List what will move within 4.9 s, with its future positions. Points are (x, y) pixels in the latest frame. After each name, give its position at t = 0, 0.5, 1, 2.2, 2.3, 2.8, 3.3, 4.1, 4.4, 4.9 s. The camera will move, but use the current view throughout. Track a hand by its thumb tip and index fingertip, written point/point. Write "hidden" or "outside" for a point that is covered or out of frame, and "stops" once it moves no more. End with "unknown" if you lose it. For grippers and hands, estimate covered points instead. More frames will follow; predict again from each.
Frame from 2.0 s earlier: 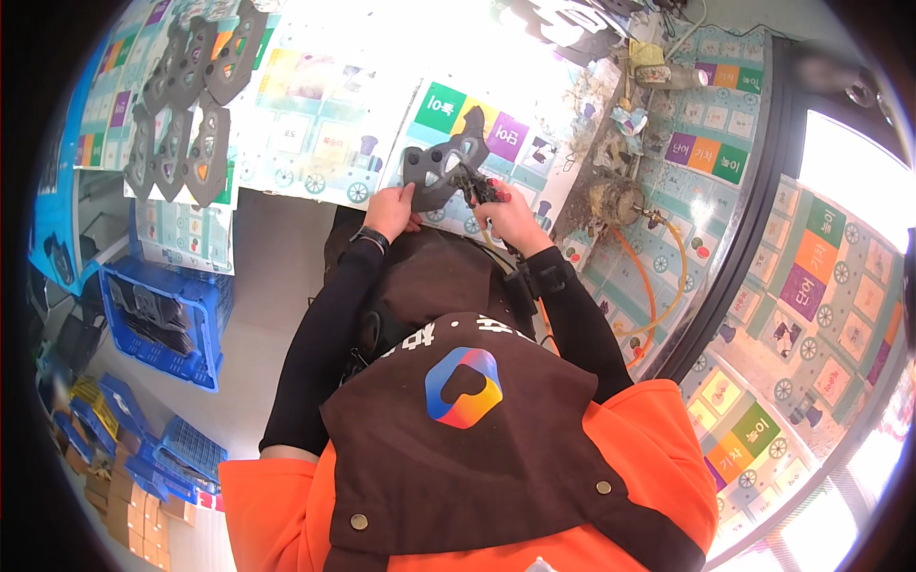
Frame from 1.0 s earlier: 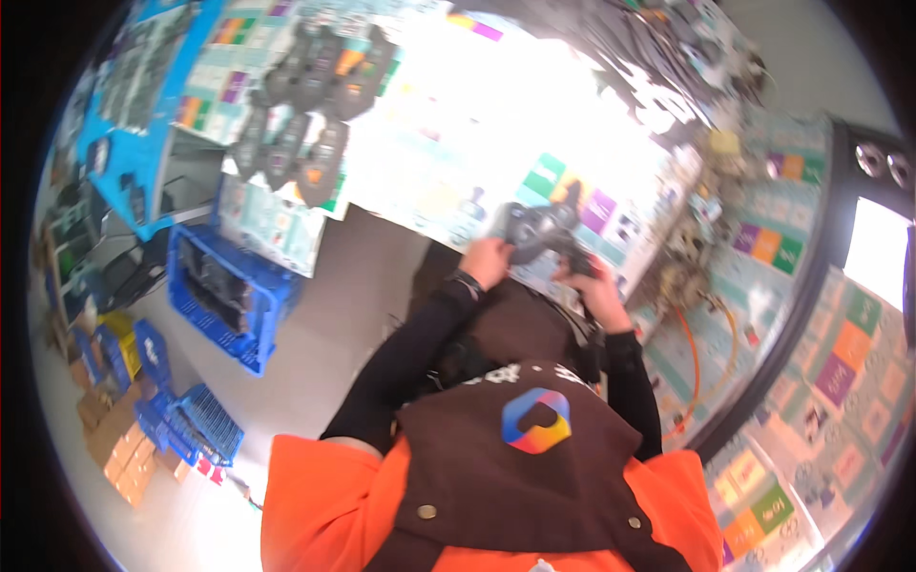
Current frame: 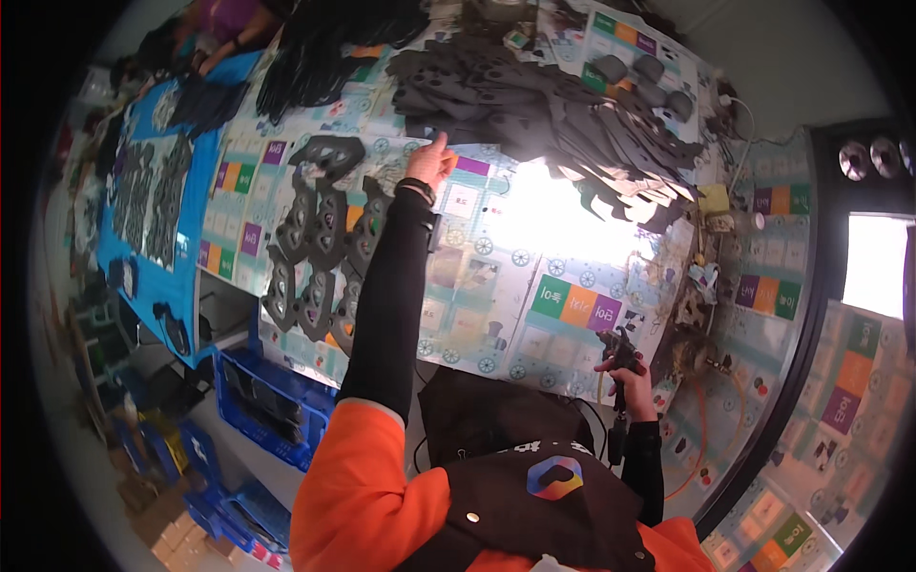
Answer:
glue spray gun with hose: (621, 352) (626, 377) (613, 375) (573, 379) (576, 377) (588, 370) (598, 361) (608, 352) (602, 353) (598, 355)
gray perforated shoe panel: hidden (467, 129) (560, 344) stops
left hand: (436, 130)/(438, 143) (462, 146)/(468, 153) (528, 366)/(527, 373) (532, 359)/(531, 370) stops
right hand: (617, 373)/(612, 354) (621, 397)/(618, 377) (609, 397)/(604, 380) (575, 396)/(571, 388) (577, 395)/(574, 387) (588, 390)/(585, 380) (599, 382)/(597, 374) (603, 372)/(602, 363) (598, 373)/(597, 364) (597, 377)/(595, 369)

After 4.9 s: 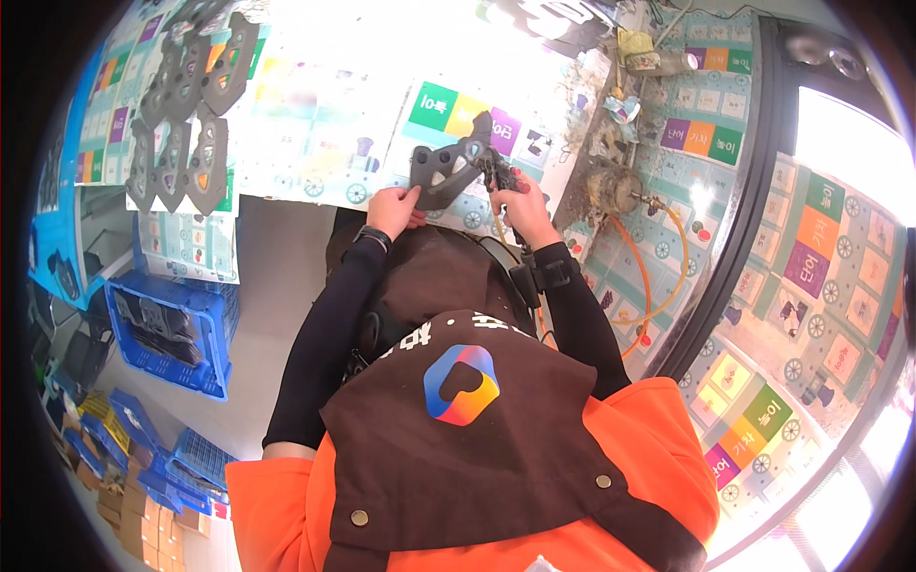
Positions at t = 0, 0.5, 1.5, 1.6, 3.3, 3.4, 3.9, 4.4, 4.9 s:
glue spray gun with hose: (498, 172) (486, 177) (469, 186) (468, 186) (549, 193) (549, 193) (535, 187) (537, 194) (524, 186)
gray perforated shoe panel: (197, 11) (197, 11) (197, 11) (197, 11) (197, 11) (197, 11) (197, 11) (197, 11) (169, 26)
gray perforated shoe panel: (452, 163) (451, 162) (452, 161) (452, 161) outside outside outside outside (204, 18)
printed board with rows of shoe panels: (189, 113) (189, 113) (189, 113) (189, 113) (189, 113) (189, 113) (189, 113) (194, 97) (166, 120)
left hand: (419, 187)/(420, 204) (420, 187)/(420, 204) (416, 181)/(420, 202) (416, 180)/(420, 202) (297, 42)/(308, 44) (313, 57)/(320, 59) (225, 233)/(230, 229) (234, 197)/(230, 190) (199, 223)/(193, 218)
right hand: (499, 198)/(495, 190) (490, 204)/(487, 196) (475, 212)/(472, 203) (475, 213)/(472, 203) (539, 204)/(547, 190) (538, 203)/(549, 189) (548, 191)/(563, 168) (543, 206)/(550, 190) (526, 180)/(529, 163)

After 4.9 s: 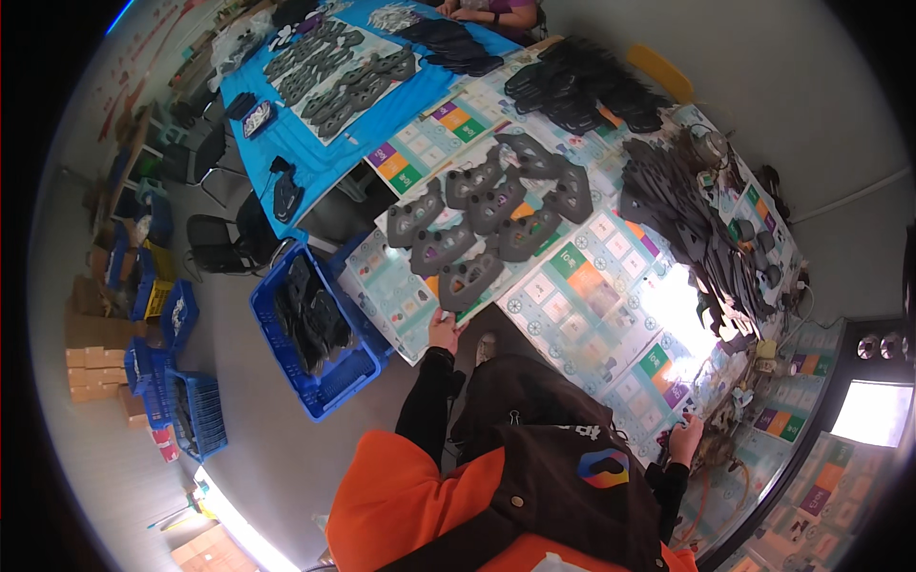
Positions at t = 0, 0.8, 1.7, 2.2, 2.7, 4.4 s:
gray perforated shoe panel: (530, 154) (448, 79) hidden hidden hidden (428, 87)
gray perforated shoe panel: (571, 192) (477, 101) (472, 107) stops
printed board with rows of shoe panels: (487, 222) (416, 130) (406, 128) stops
printed board with fruit pictures: (389, 293) (389, 293) (389, 293) (389, 293) (402, 278) (511, 254)
left hand: (454, 312)/(449, 303) (382, 208)/(379, 202) (387, 221)/(389, 220) (426, 330)/(432, 335) (433, 334)/(438, 336) (428, 327)/(411, 314)
right hand: (679, 427)/(685, 417) (656, 432)/(660, 421) (663, 400)/(667, 387) (628, 391)/(629, 379) (629, 395)/(629, 384) (569, 287)/(569, 279)

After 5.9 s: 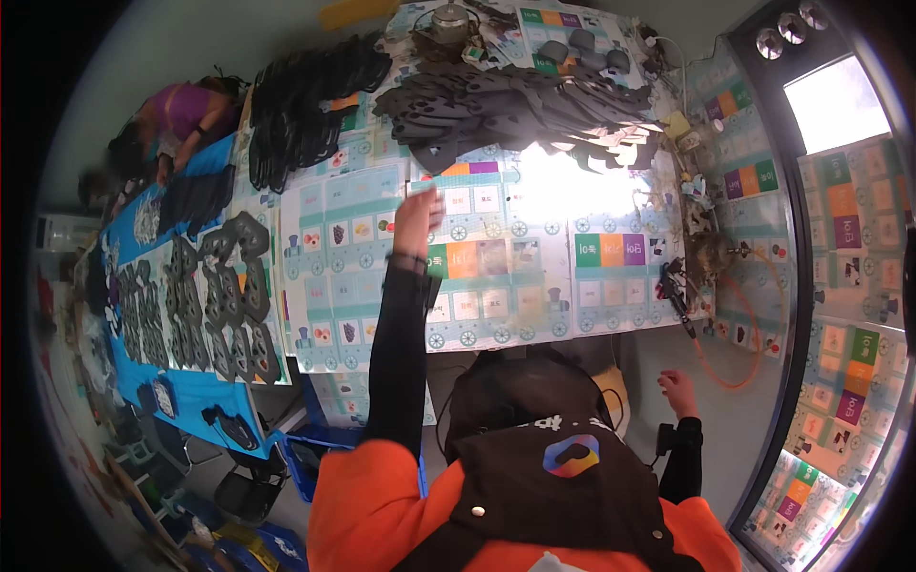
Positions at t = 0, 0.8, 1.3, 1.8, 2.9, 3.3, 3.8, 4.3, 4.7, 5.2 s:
glue spray gun with hose: (673, 286) (673, 286) (668, 278) (640, 296) (625, 295) (628, 291) (635, 283) (642, 273) (648, 266) (646, 262)
gray perforated shoe panel: (437, 149) (470, 221) (600, 274) stops
left hand: (429, 191)/(434, 197) (448, 270)/(442, 262) (576, 303)/(572, 296) (585, 297)/(587, 312) stops
right hand: (664, 378)/(663, 376) (675, 325)/(680, 315) (665, 295)/(671, 273) (649, 311)/(637, 303) (631, 311)/(627, 306) (634, 307)/(630, 304) (640, 299)/(636, 295) (647, 291)/(642, 287) (649, 284)/(644, 276) (648, 278)/(643, 271)

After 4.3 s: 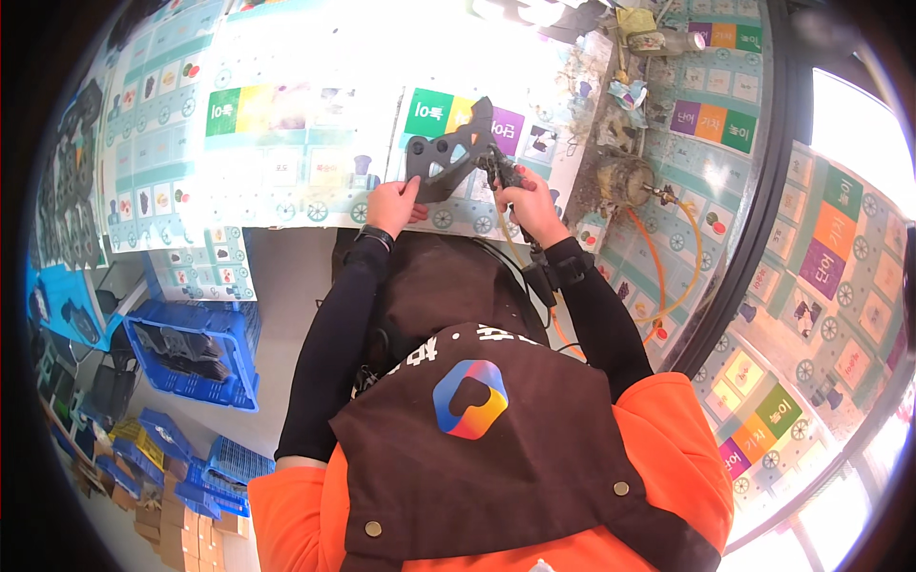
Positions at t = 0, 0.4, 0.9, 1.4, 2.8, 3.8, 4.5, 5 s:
glue spray gun with hose: (499, 169) (514, 162) (511, 155) (505, 168) (474, 172) (539, 169) (512, 168) (531, 186)
gray perforated shoe panel: (449, 154) (450, 155) (451, 154) (450, 154) (449, 154) (273, 122) (116, 215) (116, 215)
left hand: (418, 178)/(420, 198) (419, 179)/(420, 196) (419, 178)/(421, 198) (419, 179)/(421, 198) (414, 173)/(421, 196) (262, 175)/(266, 173) (168, 138)/(170, 139) outside
right hand: (505, 196)/(499, 188) (512, 187)/(509, 175) (511, 178)/(508, 168) (507, 191)/(503, 182) (480, 199)/(476, 192) (545, 195)/(531, 173) (522, 193)/(513, 173) (529, 214)/(520, 189)

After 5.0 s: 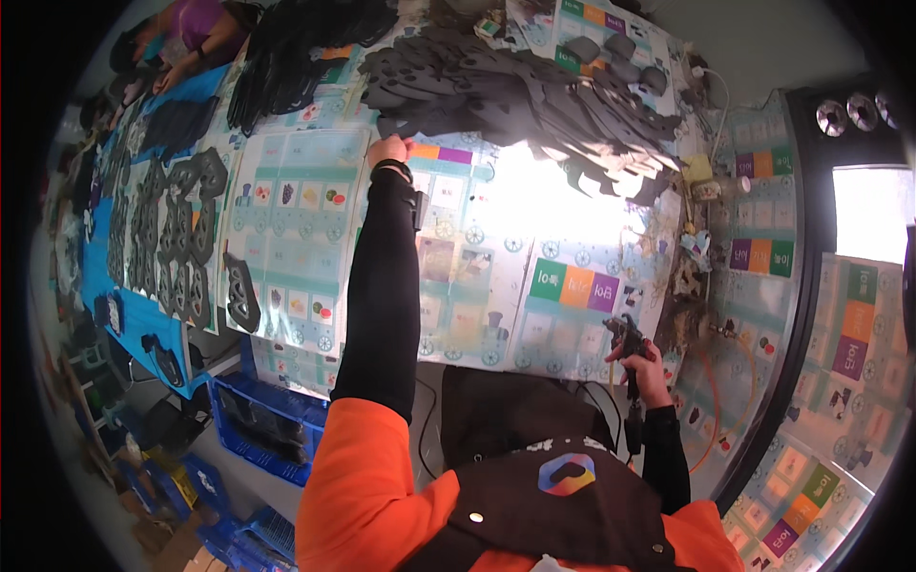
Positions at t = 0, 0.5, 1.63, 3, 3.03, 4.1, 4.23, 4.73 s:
glue spray gun with hose: (628, 340) (619, 332) (573, 356) (601, 337) (603, 337) (609, 327) (605, 327) (602, 332)
gray perforated shoe panel: (408, 120) (545, 303) (561, 319) stops
left hand: (394, 133)/(398, 136) (524, 328)/(533, 332) (538, 344)/(538, 362) stops
right hand: (627, 362)/(620, 342) (619, 356)/(610, 337) (581, 373)/(576, 366) (603, 358)/(600, 349) (604, 357)/(601, 349) (608, 348)/(606, 338) stops

